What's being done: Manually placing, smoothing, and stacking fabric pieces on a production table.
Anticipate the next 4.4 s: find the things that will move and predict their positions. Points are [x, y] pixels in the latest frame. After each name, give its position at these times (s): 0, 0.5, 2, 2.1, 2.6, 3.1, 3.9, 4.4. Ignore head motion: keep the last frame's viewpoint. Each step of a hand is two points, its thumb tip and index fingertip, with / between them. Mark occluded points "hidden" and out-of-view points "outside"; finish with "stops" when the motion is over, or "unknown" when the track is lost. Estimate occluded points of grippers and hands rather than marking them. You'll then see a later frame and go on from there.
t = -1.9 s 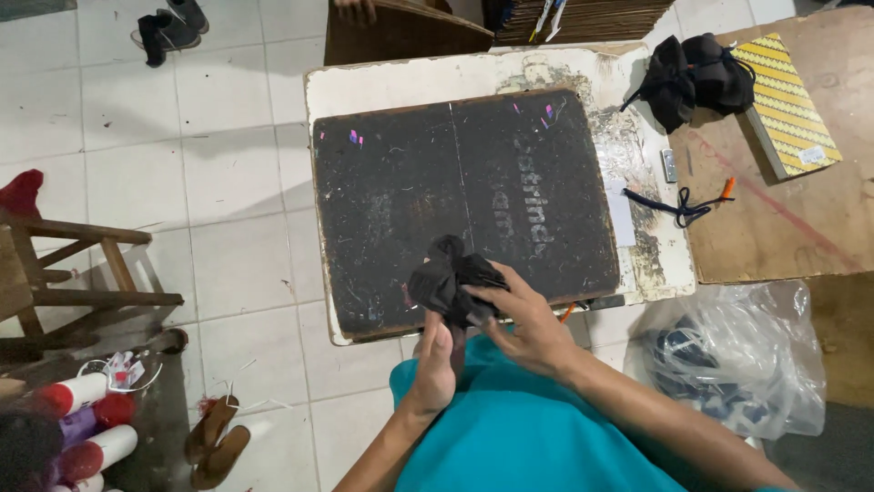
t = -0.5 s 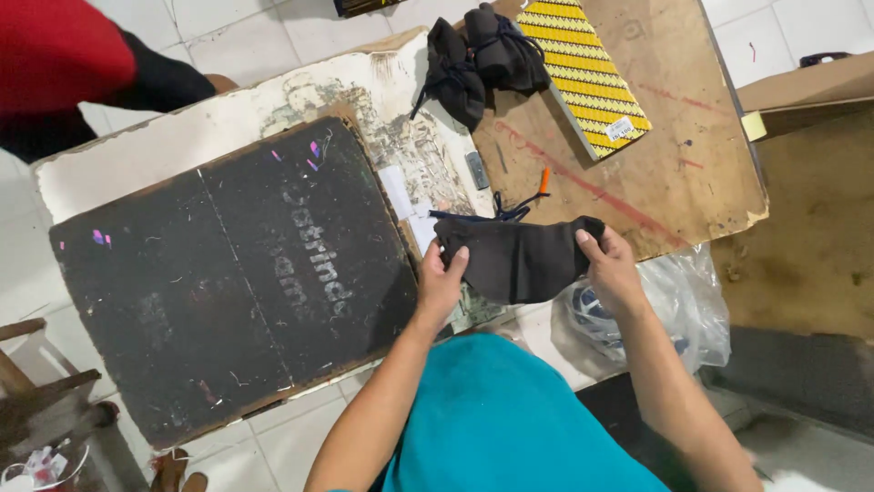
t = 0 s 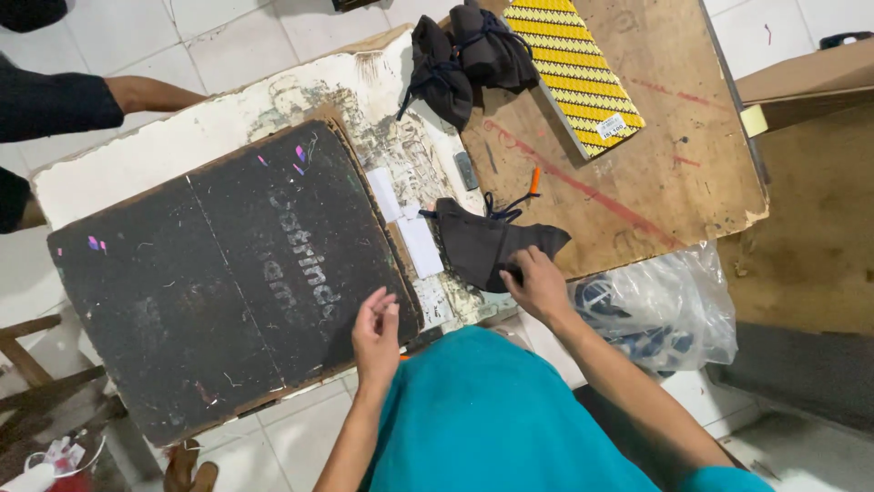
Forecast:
black semicircular fabric piece: hidden hidden hidden hidden [438, 293] [299, 461] [207, 437] outside
left hand: [395, 307]/[386, 288] [391, 338]/[386, 320] [288, 389]/[290, 369] [312, 392]/[312, 372] [338, 440]/[329, 410] [275, 455]/[282, 451] [167, 438]/[186, 429] outside
right hand: [509, 274]/[514, 261] [508, 261]/[502, 216] [457, 301]/[457, 284] [434, 302]/[436, 286] [450, 282]/[454, 278] [316, 415]/[320, 384] [343, 351]/[335, 357] outside/[125, 468]

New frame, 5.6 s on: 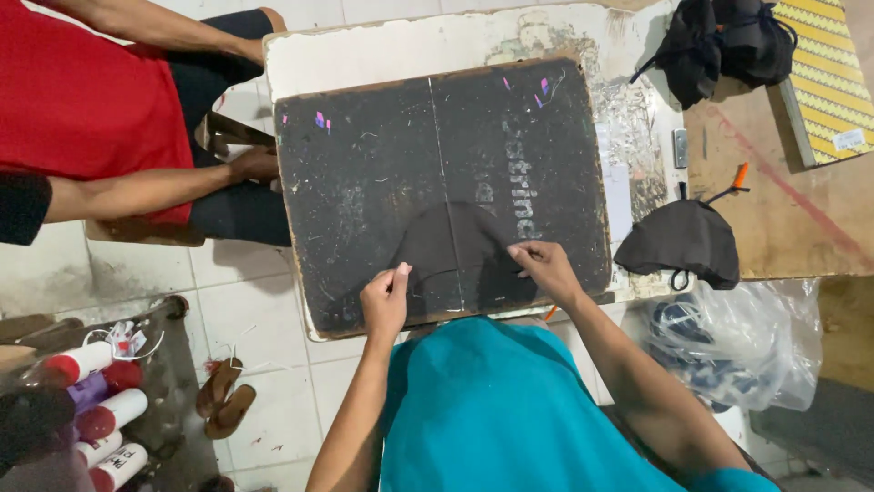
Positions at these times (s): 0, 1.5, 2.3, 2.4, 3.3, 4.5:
black semicircular fabric piece: [455, 242] [459, 267] stops
left hand: [405, 270]/[411, 270] [454, 304]/[455, 277] [474, 305]/[458, 260] [483, 301]/[472, 256] [552, 330]/[535, 287] [594, 322]/[588, 292]
right hand: [512, 251]/[509, 249] [505, 305]/[499, 274] [495, 313]/[506, 269] [516, 322]/[526, 280] [632, 266]/[638, 259] [732, 262]/[727, 261]

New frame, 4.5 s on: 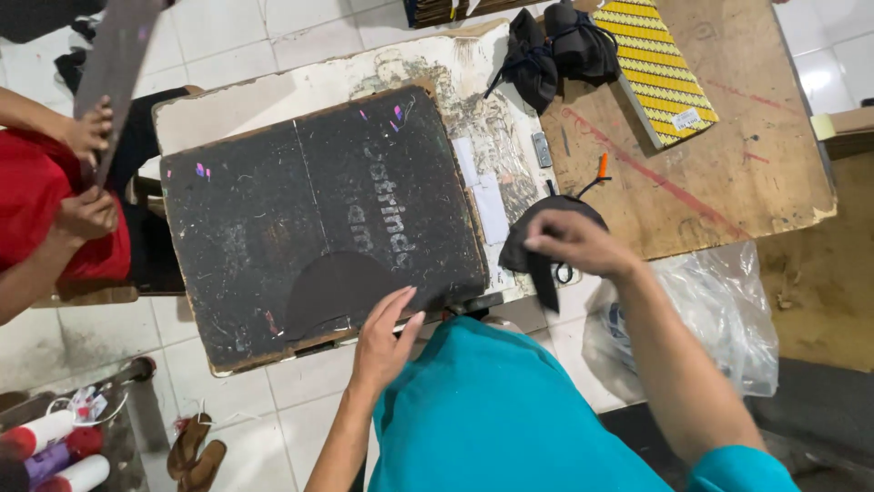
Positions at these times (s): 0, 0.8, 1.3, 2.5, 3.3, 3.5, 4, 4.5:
black semicircular fabric piece: [541, 271] [323, 306] [313, 278] [288, 149] [316, 168] stops
left hand: [422, 320]/[416, 293] [294, 311]/[286, 310] [260, 275]/[259, 278] [186, 144]/[188, 137] [245, 185]/[245, 178] [245, 187]/[245, 181] [254, 185]/[254, 176] [297, 202]/[279, 156]
right hand: [529, 246]/[530, 246] [302, 293]/[308, 298] [295, 258]/[297, 259] [320, 119]/[316, 116] [349, 163]/[351, 161] [350, 168]/[352, 164] [349, 170]/[349, 161] [278, 179]/[272, 140]

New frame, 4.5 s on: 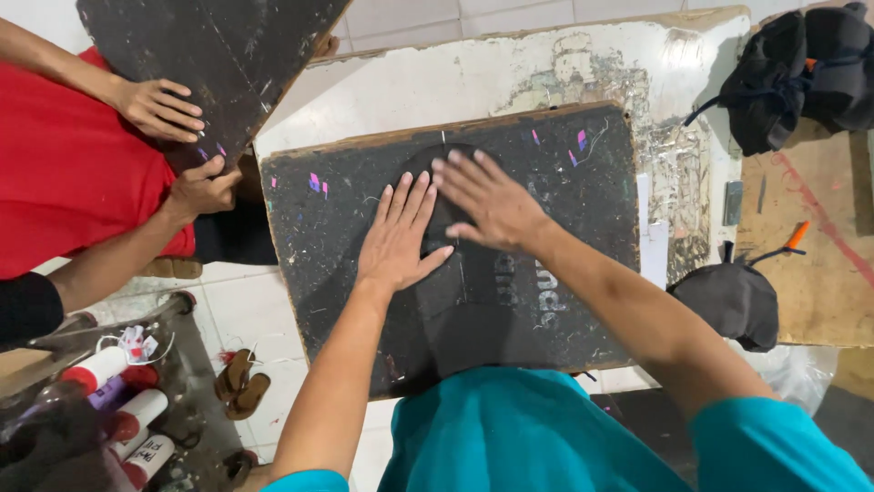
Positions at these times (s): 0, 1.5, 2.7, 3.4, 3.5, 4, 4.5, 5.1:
black semicircular fabric piece: hidden hidden hidden hidden hidden outside [508, 474] [459, 410]
left hand: [452, 252]/[433, 187] [351, 422]/[338, 420] [495, 470]/[478, 456] [512, 466]/[493, 444] [538, 471]/[518, 442] outside/[611, 483] [506, 472]/[508, 468] [475, 432]/[463, 436]
right hand: [442, 232]/[434, 173] [711, 328]/[713, 339] [725, 347]/[721, 338] [720, 335]/[721, 336] [726, 345]/[724, 347] outside [532, 464]/[533, 456] [478, 434]/[477, 424]

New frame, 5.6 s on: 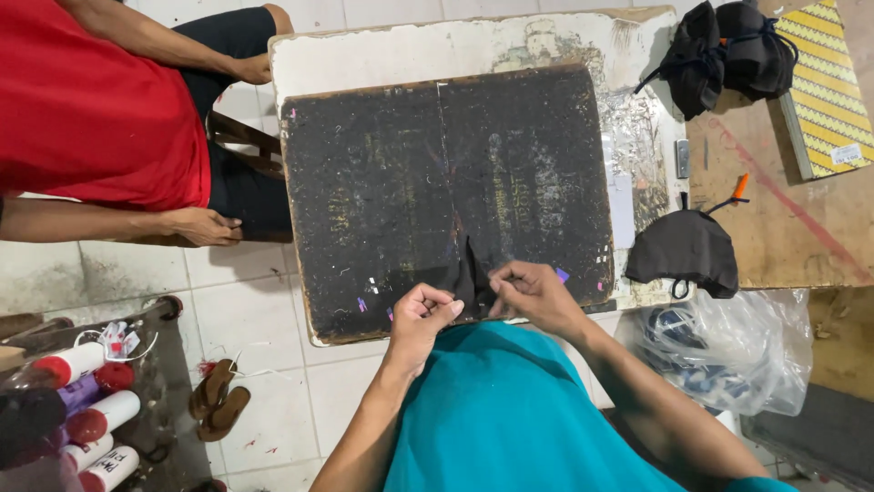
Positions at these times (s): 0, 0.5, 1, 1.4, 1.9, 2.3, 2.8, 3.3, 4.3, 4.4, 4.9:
black semicircular fabric piece: [470, 277] [466, 274] [457, 239] [458, 259] [460, 269] [460, 272] [459, 271] [450, 271] [464, 262] stops
left hand: [459, 304]/[450, 296] [404, 281]/[405, 264] [403, 278]/[406, 269] [408, 300]/[408, 290] [409, 313]/[411, 306] [408, 315]/[410, 309] [458, 336]/[456, 288] [462, 326]/[462, 296] [502, 276]/[475, 232] [512, 275]/[476, 228] [538, 276]/[497, 218]
right hand: [491, 287]/[486, 286] [526, 264]/[524, 255] [523, 259]/[517, 244] [523, 283]/[521, 275] [524, 295]/[522, 289] [524, 300]/[522, 292] [489, 341]/[486, 289] [455, 271]/[457, 223] [634, 293]/[634, 272] [660, 285]/[660, 269] [651, 275]/[656, 260]

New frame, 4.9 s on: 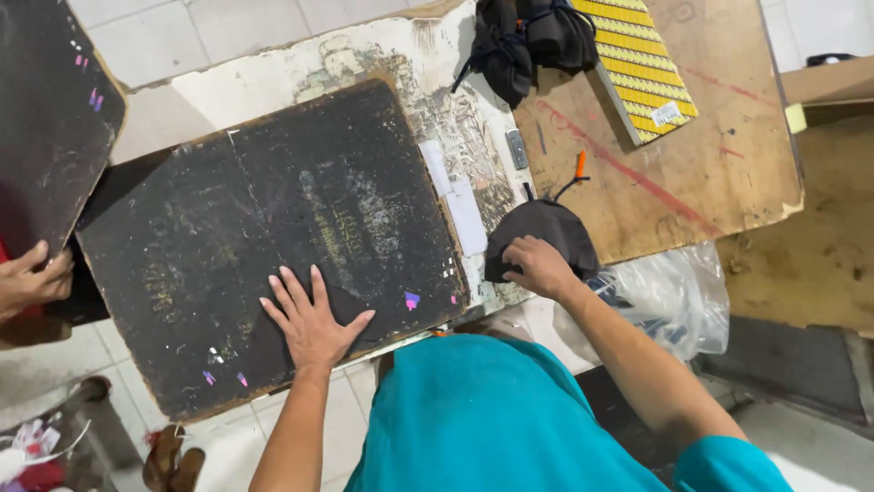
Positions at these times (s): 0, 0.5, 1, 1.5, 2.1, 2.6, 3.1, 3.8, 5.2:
black semicircular fabric piece: hidden hidden hidden [523, 234] [284, 382] [222, 223] [216, 161] [236, 178] [226, 178]
left hand: [372, 314]/[312, 266] [392, 319]/[335, 286] [399, 325]/[336, 286] [396, 335]/[332, 288] [256, 378]/[261, 374] [132, 242]/[140, 232] [170, 204]/[173, 197] [187, 230]/[187, 223] [244, 252]/[189, 224]
right hand: [506, 276]/[507, 261] [502, 274]/[506, 264] [503, 261]/[507, 258] [541, 213]/[543, 209] [308, 381]/[307, 363] [305, 205]/[304, 199] [283, 166]/[284, 165] [313, 197]/[315, 193] [253, 215]/[258, 163]

